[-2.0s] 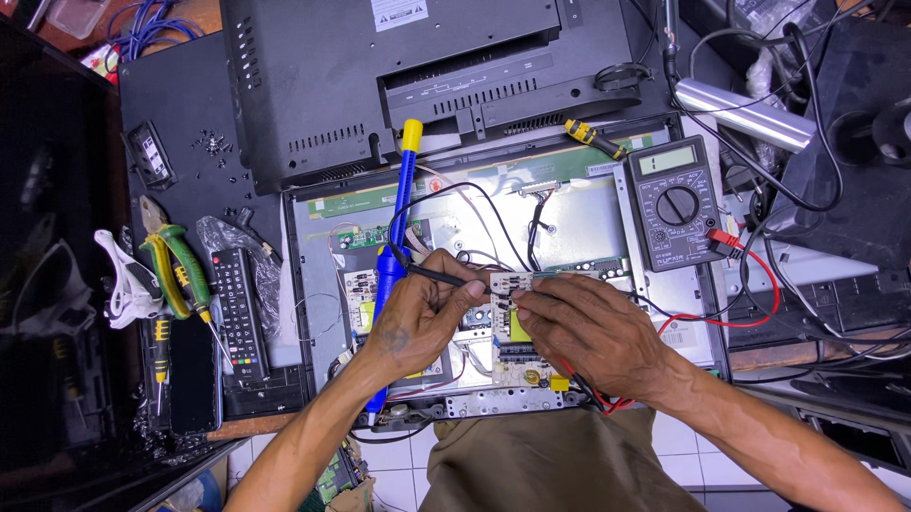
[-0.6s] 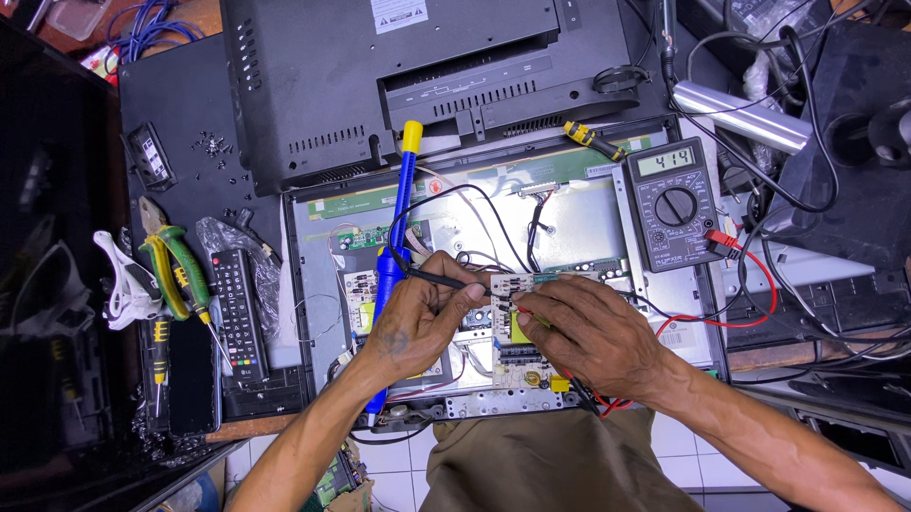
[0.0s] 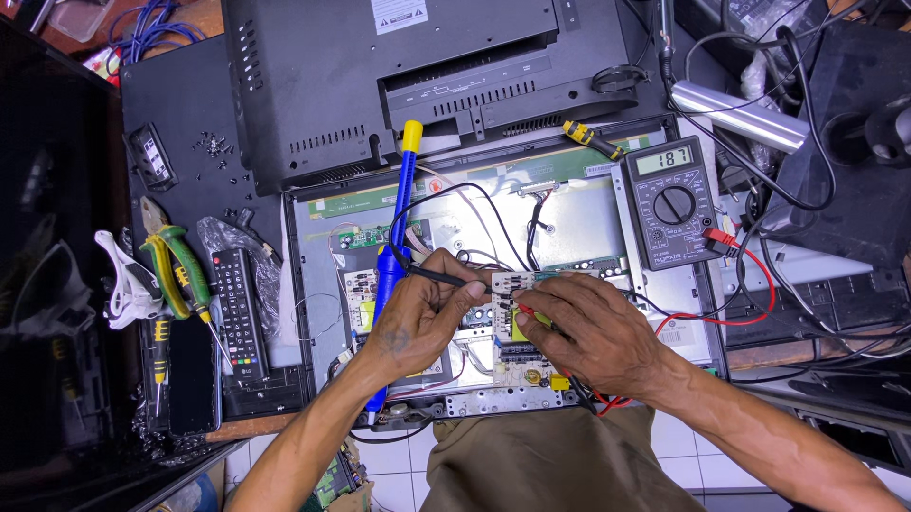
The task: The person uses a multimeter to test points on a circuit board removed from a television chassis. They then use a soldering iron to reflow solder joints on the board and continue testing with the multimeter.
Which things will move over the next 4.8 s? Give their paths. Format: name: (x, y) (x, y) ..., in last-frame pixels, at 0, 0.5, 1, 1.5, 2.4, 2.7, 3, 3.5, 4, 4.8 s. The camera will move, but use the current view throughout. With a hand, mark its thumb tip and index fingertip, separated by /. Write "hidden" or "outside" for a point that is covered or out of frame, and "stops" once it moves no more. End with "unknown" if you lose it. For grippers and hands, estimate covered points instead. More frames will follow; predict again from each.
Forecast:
beige circuit board with yellow transformer: (535, 330) (536, 330) (538, 332) (539, 334) (537, 327) (540, 325) (543, 323) (554, 284) (531, 272) (520, 273)
black multimeter probe: (447, 279) (448, 279) (448, 280) (448, 282) (446, 274) (443, 268) (443, 256) (467, 208) hidden hidden
red multimeter probe: (551, 347) (551, 347) (556, 350) (560, 353) (568, 326) (585, 297) (596, 301) (640, 255) (611, 229) (598, 231)
left hand: (481, 285)/(485, 283) (483, 284)/(484, 283) (489, 286)/(492, 284) (489, 291)/(490, 287) (482, 283)/(480, 275) (472, 275)/(478, 269) (453, 264)/(478, 284) (472, 236)/(458, 174) (490, 239)/(483, 212) (485, 238)/(472, 219)
right hand: (529, 333)/(518, 321) (532, 333)/(517, 320) (536, 335)/(520, 320) (537, 334)/(522, 322) (550, 328)/(528, 315) (545, 318)/(551, 260) (549, 322)/(546, 277) (574, 271)/(581, 219) (551, 242)/(552, 193) (542, 245)/(540, 195)

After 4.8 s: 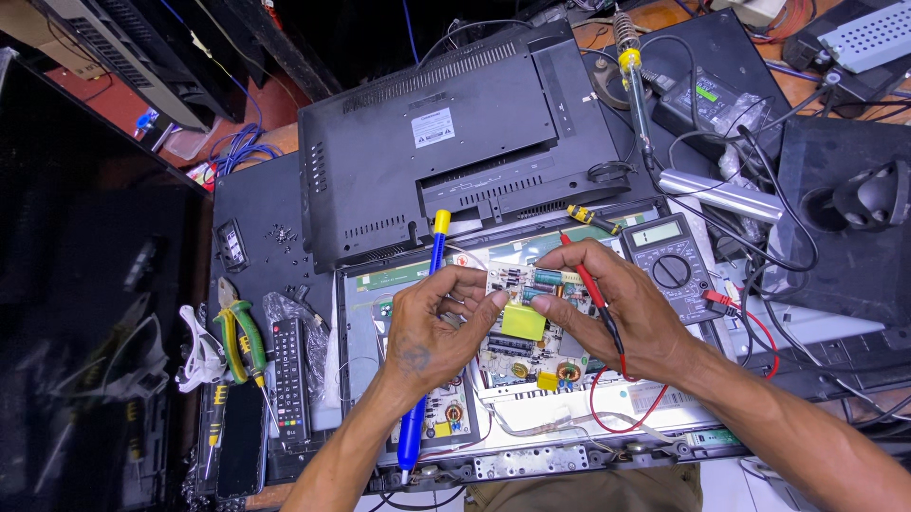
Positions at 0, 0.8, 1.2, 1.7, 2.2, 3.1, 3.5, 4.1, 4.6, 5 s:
beige circuit board with yellow transformer: (531, 326) (537, 348) (535, 346) (537, 351) (541, 351) (542, 344) (539, 339) (538, 344) (539, 326) (541, 324)
red multimeter probe: (592, 289) (593, 306) (590, 305) (592, 305) (601, 303) (605, 302) (604, 299) (601, 299) (597, 291) (593, 291)
left hand: (501, 297)/(490, 283) (493, 319)/(491, 298) (497, 325)/(492, 301) (498, 321)/(495, 298) (497, 319)/(494, 293) (499, 314)/(497, 289) (498, 316)/(500, 292) (498, 315)/(497, 297) (509, 313)/(503, 285) (511, 317)/(509, 286)
right hand: (547, 301)/(543, 262) (543, 323)/(536, 278) (544, 324)/(535, 280) (540, 322)/(531, 279) (541, 319)/(536, 277) (549, 315)/(542, 270) (551, 318)/(545, 274) (542, 313)/(538, 269) (537, 315)/(536, 265) (536, 311)/(541, 274)

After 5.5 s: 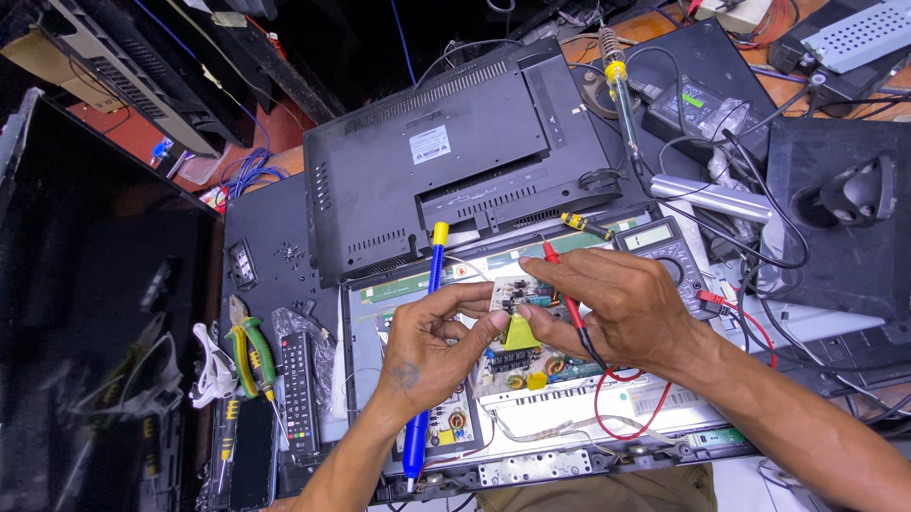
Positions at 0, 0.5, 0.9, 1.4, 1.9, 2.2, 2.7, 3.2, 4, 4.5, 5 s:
beige circuit board with yellow transformer: (531, 331) (523, 332) (521, 338) (523, 349) (456, 350) (454, 344) (458, 341) (457, 344) (513, 325) (550, 319) (539, 325)
red multimeter probe: (571, 300) (588, 297) (588, 304) (584, 313) (505, 307) (501, 305) (504, 306) (507, 311) (575, 283) (620, 270) (600, 284)
black smartphone: (253, 452) (253, 452) (253, 452) (253, 452) (253, 452) (253, 437) (259, 428) (255, 426) (257, 433) (260, 442) (260, 442)
left hand: (498, 317)/(494, 288) (480, 303)/(482, 278) (484, 311)/(476, 284) (490, 329)/(479, 296) (378, 414)/(362, 378) (244, 422)/(237, 405) (272, 418)/(247, 415) (269, 424)/(250, 403) (317, 387)/(311, 366) (517, 296)/(518, 272) (510, 308)/(506, 290)
right hand: (525, 305)/(522, 268) (539, 308)/(521, 255) (532, 316)/(512, 267) (532, 330)/(512, 290) (466, 336)/(453, 290) (465, 330)/(454, 287) (469, 329)/(457, 288) (470, 333)/(457, 294) (524, 300)/(509, 270) (567, 288)/(551, 251) (552, 304)/(536, 269)

